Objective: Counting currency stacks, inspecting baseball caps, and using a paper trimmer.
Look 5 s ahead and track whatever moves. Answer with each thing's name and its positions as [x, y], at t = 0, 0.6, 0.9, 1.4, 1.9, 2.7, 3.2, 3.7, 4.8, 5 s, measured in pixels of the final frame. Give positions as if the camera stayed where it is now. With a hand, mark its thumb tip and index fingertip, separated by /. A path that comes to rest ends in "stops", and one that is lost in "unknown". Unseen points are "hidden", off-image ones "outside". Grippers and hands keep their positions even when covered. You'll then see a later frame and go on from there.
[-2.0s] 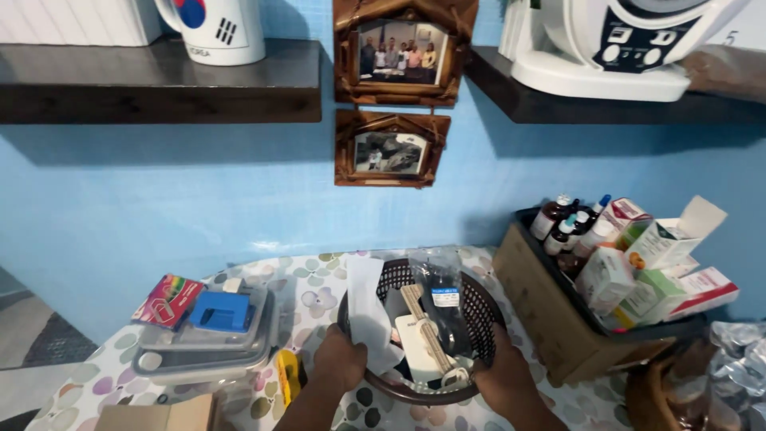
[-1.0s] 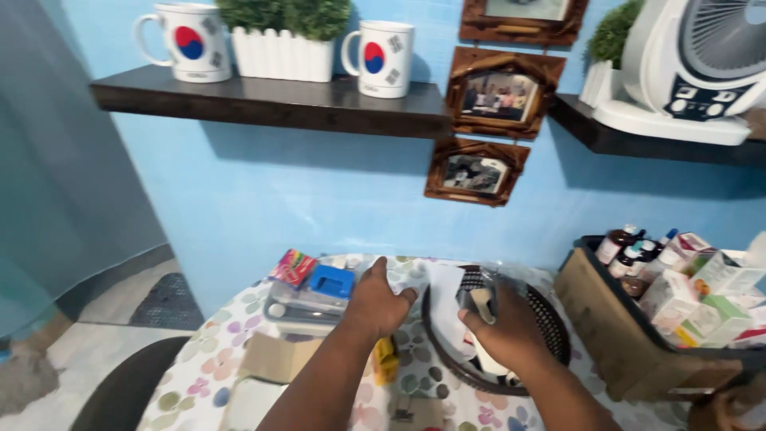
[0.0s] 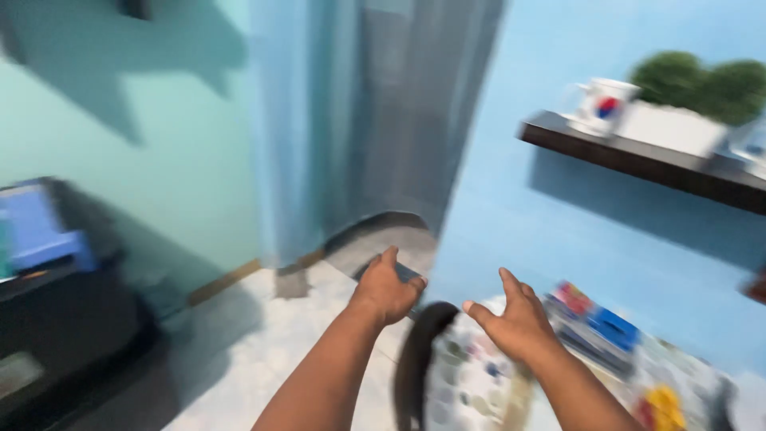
left hand: [422, 281]/[389, 246] [121, 300]/[80, 271] [27, 314]/outside outside outside outside outside outside outside outside
right hand: [466, 307]/[507, 270] [205, 304]/[252, 247] [129, 299]/[173, 238] [66, 293]/[100, 234] outside outside outside outside outside outside

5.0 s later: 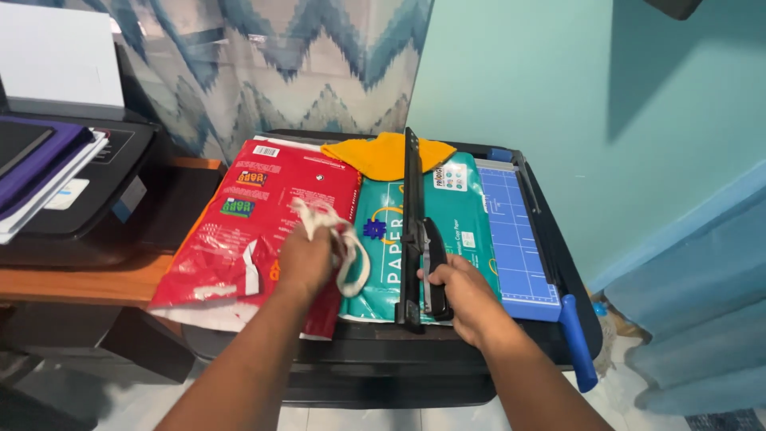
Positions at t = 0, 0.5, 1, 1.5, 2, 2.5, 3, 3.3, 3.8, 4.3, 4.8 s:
black long-reach stapler: [414, 232] [410, 223] [361, 265] [356, 275] [354, 265] [356, 267] [362, 279] [370, 285] [400, 324] [495, 317] [608, 331]
bundled white cable: [336, 243] [369, 252] stops
left hand: [324, 227]/[332, 226] [311, 244]/[290, 184] [281, 281]/[274, 229] [265, 278]/[262, 244] [266, 267]/[265, 250] [261, 268]/[262, 259] [270, 295]/[269, 249] [265, 291]/[264, 268] [277, 345]/[266, 319] [377, 314]/[371, 283] [494, 278]/[496, 249]
right hand: [435, 275]/[425, 263] [435, 261]/[437, 246] [443, 287]/[432, 257] [436, 296]/[457, 245] [430, 287]/[447, 252] [431, 290]/[448, 267] [457, 289]/[482, 243] [466, 297]/[479, 266] [516, 326]/[529, 291] [629, 350]/[650, 325] outside

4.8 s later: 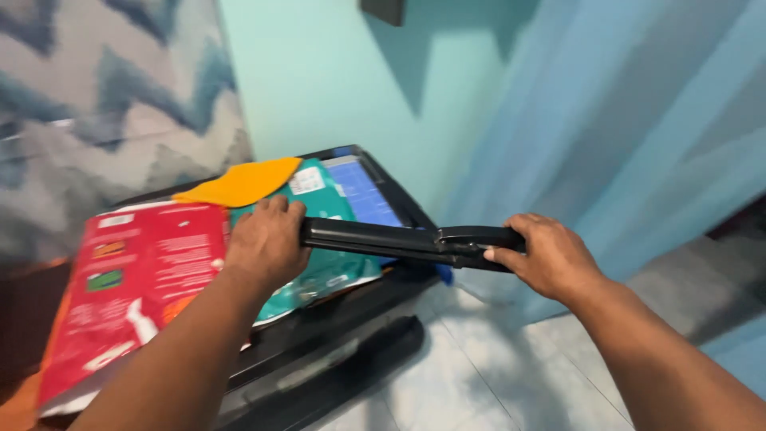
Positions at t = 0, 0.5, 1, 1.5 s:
black long-reach stapler: [390, 242] [582, 291] outside outside
left hand: [304, 240]/[296, 218] [478, 244]/[443, 173] outside outside
right hand: [488, 258]/[507, 247] [712, 362]/[741, 353] outside unknown

